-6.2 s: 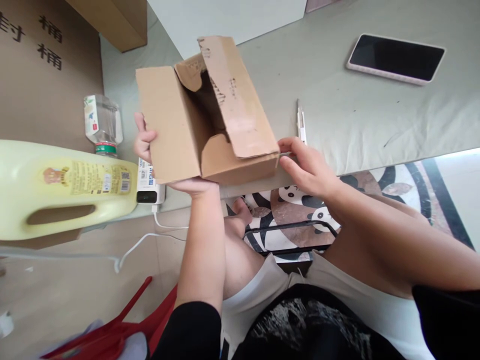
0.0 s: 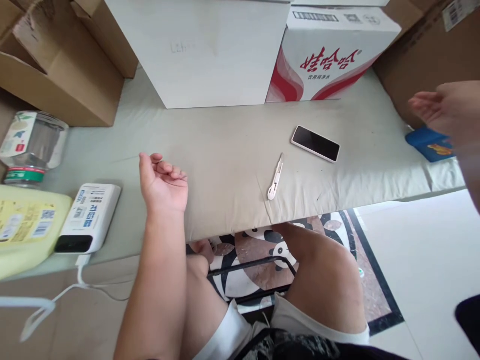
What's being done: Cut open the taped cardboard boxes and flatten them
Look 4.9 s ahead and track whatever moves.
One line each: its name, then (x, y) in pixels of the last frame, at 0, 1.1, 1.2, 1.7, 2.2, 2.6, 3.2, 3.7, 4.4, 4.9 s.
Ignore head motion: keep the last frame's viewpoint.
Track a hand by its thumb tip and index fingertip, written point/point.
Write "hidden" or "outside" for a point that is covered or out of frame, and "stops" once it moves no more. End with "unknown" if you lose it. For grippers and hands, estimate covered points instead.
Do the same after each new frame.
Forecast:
brown cardboard box with torn flaps: (56, 70) (56, 70) (47, 74) (89, 73) (213, 147) (225, 151) (224, 153) (228, 151) stops
left hand: (138, 145)/(157, 158) (78, 179)/(86, 170) (78, 180)/(83, 172) (68, 188)/(71, 190) (49, 170)/(79, 201) (126, 161)/(139, 179) (134, 152)/(133, 166) (129, 153)/(129, 162) (109, 166)/(121, 168) (107, 174)/(120, 183)

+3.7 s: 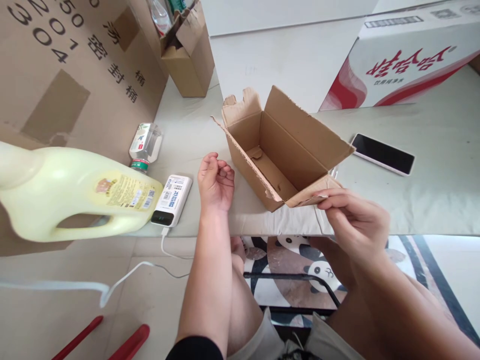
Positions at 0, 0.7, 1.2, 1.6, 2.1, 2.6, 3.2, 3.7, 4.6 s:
brown cardboard box with torn flaps: (281, 153) (284, 153) (282, 154) (282, 153) (291, 153) stops
left hand: (214, 150)/(213, 157) (208, 158)/(208, 161) (199, 165)/(207, 172) (193, 165)/(204, 183) (167, 183)/(201, 205) (162, 193)/(208, 212) (155, 198)/(207, 215) (154, 199)/(209, 219) (149, 201)/(209, 221)

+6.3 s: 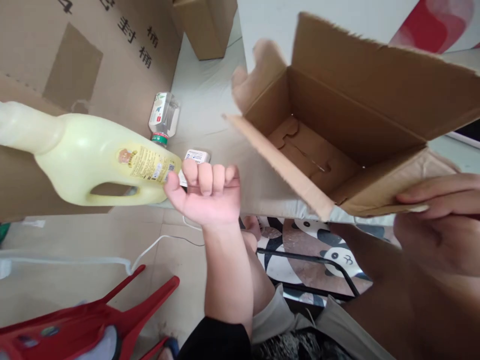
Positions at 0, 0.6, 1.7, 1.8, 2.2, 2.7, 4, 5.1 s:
brown cardboard box with torn flaps: (341, 135) (388, 180) (363, 163) (360, 163) (352, 160) (313, 141) (364, 134) (360, 134)
white utility knife: hidden hidden hidden hidden hidden (429, 142) (429, 142) (372, 149)
left hand: (168, 160)/(196, 186) (190, 196)/(276, 147) (293, 135)/(293, 136) (290, 141)/(292, 143) (292, 152)/(284, 138) (263, 147)/(248, 134) (302, 148)/(286, 123) (337, 173)/(333, 162)
right hand: (402, 228)/(402, 221) outside (420, 178)/(450, 132) (421, 179)/(435, 139) (452, 175)/(413, 154) unknown

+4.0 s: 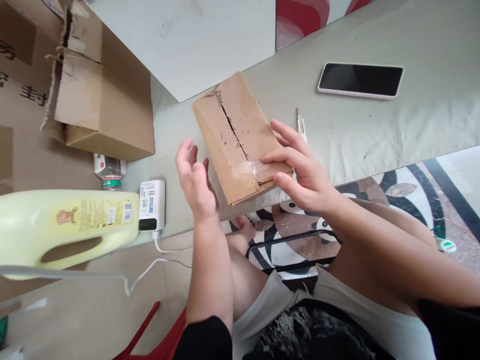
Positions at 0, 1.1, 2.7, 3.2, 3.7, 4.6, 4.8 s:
white utility knife: (301, 125) (290, 133) hidden (340, 194) (339, 207) (318, 206) (316, 202)
left hand: (208, 162)/(196, 142) (238, 175)/(240, 163) stops
right hand: (270, 179)/(258, 166) (288, 155)/(285, 146) unknown

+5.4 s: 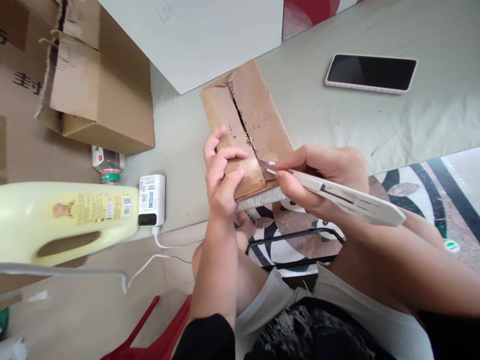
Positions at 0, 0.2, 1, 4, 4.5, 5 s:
brown cardboard box with torn flaps: (248, 128) (249, 127) (248, 124) (242, 131) (240, 154) (218, 134)
white utility knife: (337, 195) (343, 190) (358, 193) hidden hidden hidden
right hand: (275, 175)/(280, 180) (279, 171)/(282, 178) (288, 175)/(289, 187) (327, 124)/(313, 135) (335, 131)/(332, 144) (313, 126)/(307, 125)

